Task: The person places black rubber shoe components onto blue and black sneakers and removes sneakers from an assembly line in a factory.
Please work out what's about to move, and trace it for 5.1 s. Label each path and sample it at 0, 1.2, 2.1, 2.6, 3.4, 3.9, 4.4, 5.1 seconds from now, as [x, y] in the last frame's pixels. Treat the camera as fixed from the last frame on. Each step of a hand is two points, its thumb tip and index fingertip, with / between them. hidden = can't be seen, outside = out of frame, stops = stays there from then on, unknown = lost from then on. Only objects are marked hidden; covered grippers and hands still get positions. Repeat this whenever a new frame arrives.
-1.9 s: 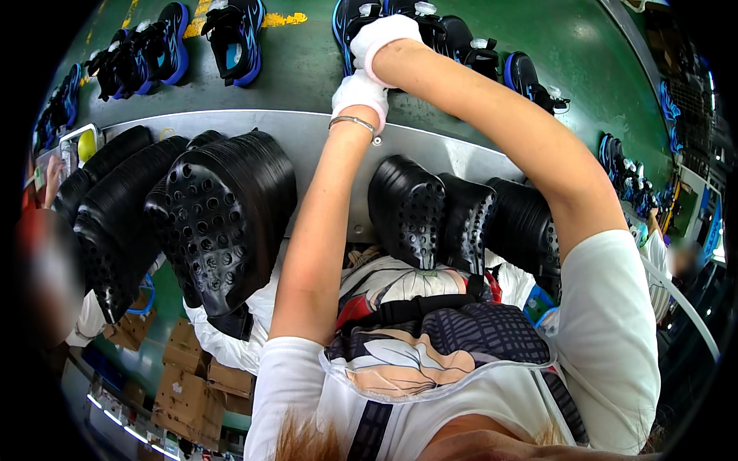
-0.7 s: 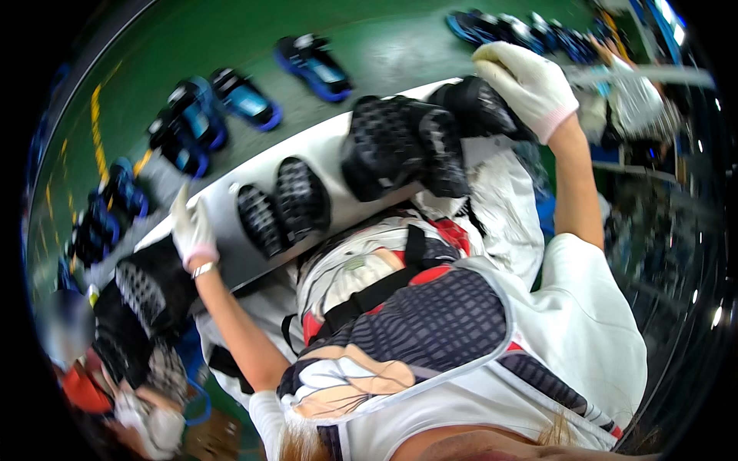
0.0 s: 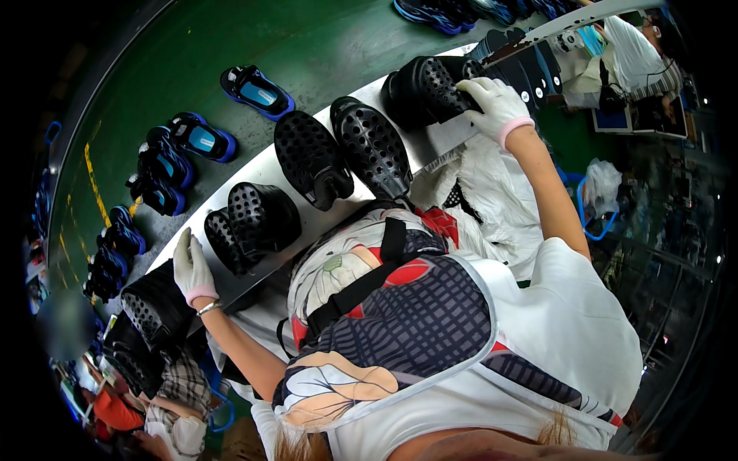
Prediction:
black and blue sneaker: [170, 158] [170, 158] [170, 158] [170, 158] [170, 158] [147, 174] [156, 164] [168, 174]
black perforated shoe insert: [250, 216] [250, 216] [227, 232] [168, 234] [173, 182] [175, 163] hidden hidden
left hand: [193, 239]/[187, 231] [196, 251]/[192, 241] [196, 242]/[191, 229] [154, 234]/[161, 211] [166, 189]/[171, 187] [197, 166]/[190, 163] [217, 162]/[218, 163] [197, 166]/[195, 164]
right hand: [470, 109]/[461, 86] [450, 103]/[443, 92] [267, 260]/[245, 242] [185, 236]/[189, 203] [174, 192]/[196, 166] [160, 166]/[182, 138] [171, 173]/[173, 169] [155, 157]/[157, 153]

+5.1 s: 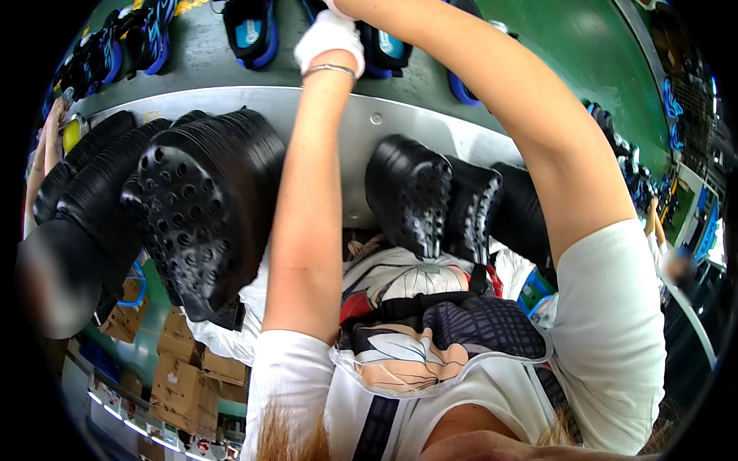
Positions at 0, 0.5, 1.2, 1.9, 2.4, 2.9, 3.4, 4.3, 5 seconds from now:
black and blue sneaker: [319, 12] [232, 25] stops
black and blue sneaker: [386, 48] [386, 48] [386, 48] [386, 48] [317, 3] [319, 5] [310, 11] [277, 14] [277, 14]
black perforated shoe insert: [424, 205] [387, 217] [357, 267] [327, 117] [348, 33] hidden hidden hidden hidden
black perforated shoe insert: [476, 214] [476, 214] [476, 214] [476, 214] [476, 214] [476, 214] [476, 214] [447, 206] [443, 254]
left hand: [350, 35]/[342, 28] [315, 112]/[305, 89] [267, 174]/[335, 155] [267, 58]/[300, 54] [355, 54]/[347, 43] [357, 55]/[349, 52] [354, 63]/[350, 56] [321, 128]/[307, 104] [373, 214]/[410, 139]
right hand: outside [396, 220]/[402, 197] [382, 271]/[382, 238] [347, 124]/[380, 103] [376, 34]/[398, 27] [346, 33]/[346, 27] [325, 13]/[330, 12] [433, 232]/[443, 208] [442, 278]/[458, 256]

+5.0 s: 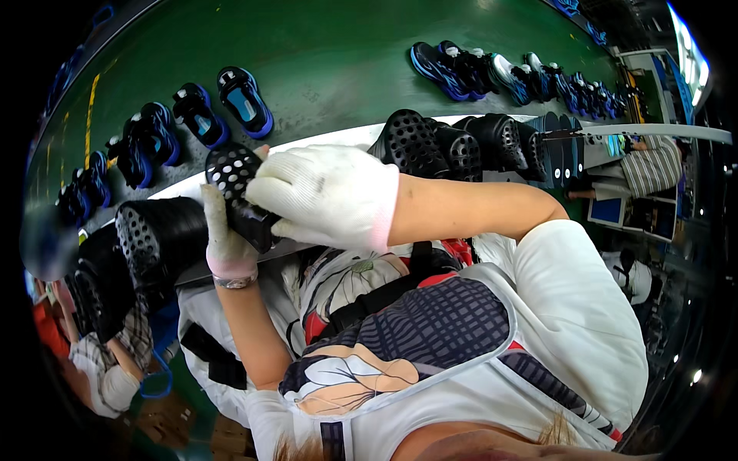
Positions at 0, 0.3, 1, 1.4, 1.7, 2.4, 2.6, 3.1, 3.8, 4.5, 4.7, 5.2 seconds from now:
black and blue sneaker: [244, 101] [244, 101] [244, 101] [234, 95] [232, 94] [222, 93] [225, 86] [223, 102] [218, 104] [207, 112] stops
black and blue sneaker: [439, 71] [439, 71] [439, 71] [439, 71] [439, 71] [439, 71] [439, 71] [439, 71] [348, 54] [359, 64] stops
black and blue sneaker: [468, 70] [468, 70] [468, 70] [468, 70] [468, 70] [468, 70] [468, 70] [451, 65] [395, 68] [351, 71] stops
black perforated shoe insert: [241, 190] [226, 154] [256, 117] [245, 99] hidden hidden hidden hidden hidden hidden hidden hidden
left hand: [205, 184]/[242, 146] [215, 155]/[216, 125] [247, 117]/[253, 116] [267, 133]/[261, 119] [266, 127]/[264, 129] [259, 132]/[259, 129] [254, 134]/[253, 136] [246, 127]/[234, 124] [240, 130]/[226, 126] [226, 135]/[210, 122] [233, 136]/[220, 121] [263, 143]/[256, 128]
right hand: [282, 227]/[273, 198] [261, 171]/[280, 140] [260, 125]/[293, 116] [242, 110]/[268, 102] [245, 111]/[248, 108] [234, 124]/[233, 120] [229, 109]/[227, 104] [463, 66]/[477, 68] [374, 55]/[388, 59] [543, 151]/[541, 149] [530, 178]/[531, 163] [523, 181]/[525, 161]

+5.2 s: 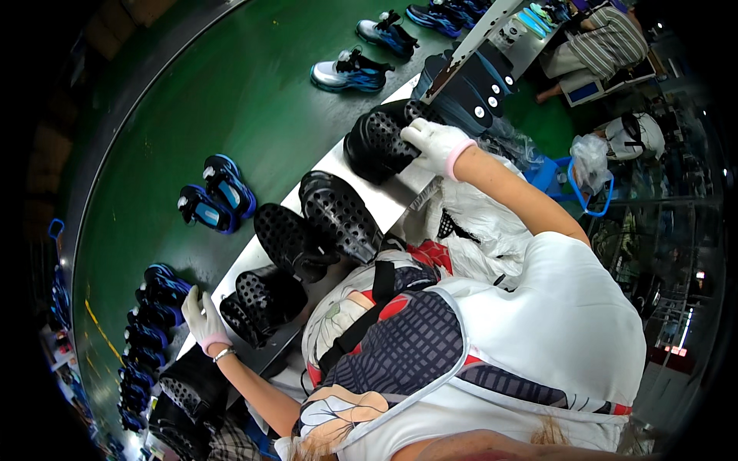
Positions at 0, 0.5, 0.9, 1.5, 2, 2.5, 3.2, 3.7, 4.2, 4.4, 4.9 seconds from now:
black and blue sneaker: [208, 210] [208, 210] [208, 210] [197, 211] [196, 210] [200, 213] [200, 222] [179, 241] stops
black perforated shoe insert: [392, 136] [225, 241] [185, 257] [223, 219] hidden hidden hidden hidden hidden hidden hidden
black perforated shoe insert: [420, 114] [420, 114] hidden hidden hidden hidden hidden [431, 118] [437, 114] [393, 100] [194, 252]
left hand: [204, 295]/[194, 287] [164, 258]/[198, 212] [154, 251]/[171, 236] [231, 233]/[224, 221] [232, 226]/[230, 223] [240, 223]/[238, 221] [222, 232]/[213, 229] [213, 246]/[197, 230] [225, 246]/[213, 233] [221, 222]/[211, 208] [197, 253]/[198, 231]
right hand: [419, 160]/[408, 139] [271, 250]/[245, 220] [201, 267]/[215, 240] [221, 220]/[239, 199] [215, 212]/[215, 208] [212, 214]/[213, 210] [297, 141]/[300, 130] [459, 136]/[451, 122] [468, 136]/[462, 121] [430, 123]/[422, 101] [224, 255]/[217, 231]

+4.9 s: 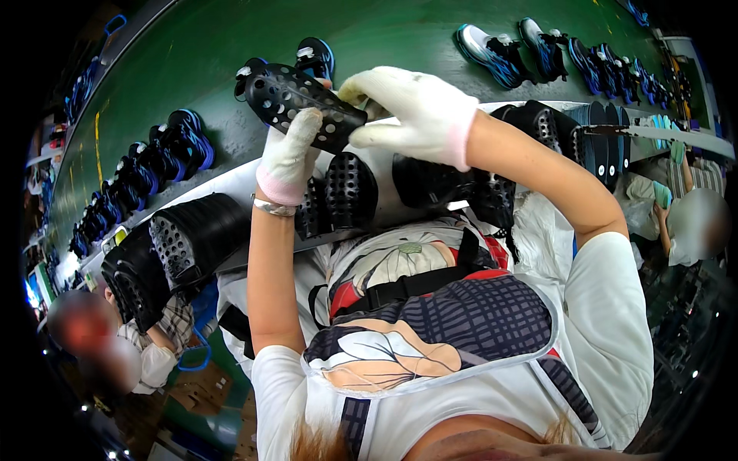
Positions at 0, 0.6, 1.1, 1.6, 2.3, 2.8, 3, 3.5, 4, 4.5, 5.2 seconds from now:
white-toed black and blue sneaker: [491, 55] [491, 55] [491, 55] [491, 55] [491, 55] [491, 55] [491, 55] [491, 55] [418, 49] [385, 43] [374, 46]
white-toed black and blue sneaker: [542, 48] [542, 48] [542, 48] [542, 48] [542, 48] [542, 48] [542, 48] [541, 38] [467, 59] [428, 48] [408, 41]
black perforated shoe insert: [302, 106] [262, 92] [330, 90] hidden hidden hidden hidden hidden hidden hidden hidden
black perforated shoe insert: [545, 127] [545, 127] [545, 127] [545, 127] [545, 127] [545, 127] [545, 127] [545, 127] hidden hidden [567, 135]
left hand: [315, 109]/[323, 86] [254, 83]/[275, 79] [330, 109]/[327, 100] [350, 94]/[344, 89] [346, 104]/[342, 102] [333, 102]/[324, 85] [319, 109]/[309, 86] [279, 197]/[270, 178] [279, 189]/[272, 171] [271, 186]/[268, 169] [328, 149]/[323, 132]
right hand: [358, 135]/[358, 103] [271, 107]/[306, 99] [329, 85]/[365, 86] [324, 69]/[332, 67] [311, 63]/[324, 80] [338, 88]/[344, 84] [487, 69]/[488, 69] [514, 69]/[527, 59] [440, 57]/[450, 54] [408, 53]/[417, 50] [576, 164]/[577, 141]

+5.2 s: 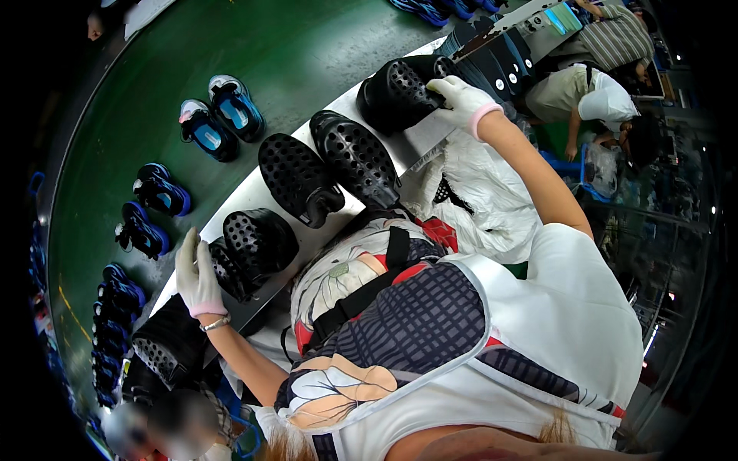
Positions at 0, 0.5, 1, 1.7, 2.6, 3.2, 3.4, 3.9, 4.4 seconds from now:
white-toed black and blue sneaker: [209, 130] [209, 130] [209, 130] [193, 125] [196, 127] [188, 126] [200, 136] [190, 141] [190, 141]
black perforated shoe insert: [411, 88] [425, 78] [193, 176] [200, 129] hidden hidden hidden hidden hidden
black perforated shoe insert: [442, 69] hidden hidden hidden hidden hidden hidden [471, 78] [449, 34]
left hand: [200, 244]/[193, 230] [210, 238]/[200, 221] [153, 165]/[181, 148] [232, 157]/[223, 144] [239, 154]/[236, 146] [232, 155]/[225, 142] [225, 155]/[218, 153] [206, 190]/[198, 173] [238, 138]/[234, 123]
right hand: [440, 109]/[430, 85] [446, 101]/[439, 67] [208, 183]/[218, 149] [213, 134]/[223, 126] [209, 135]/[211, 131] [197, 141]/[204, 132] [327, 37]/[333, 37] [496, 105]/[491, 90] [489, 71]/[485, 49]

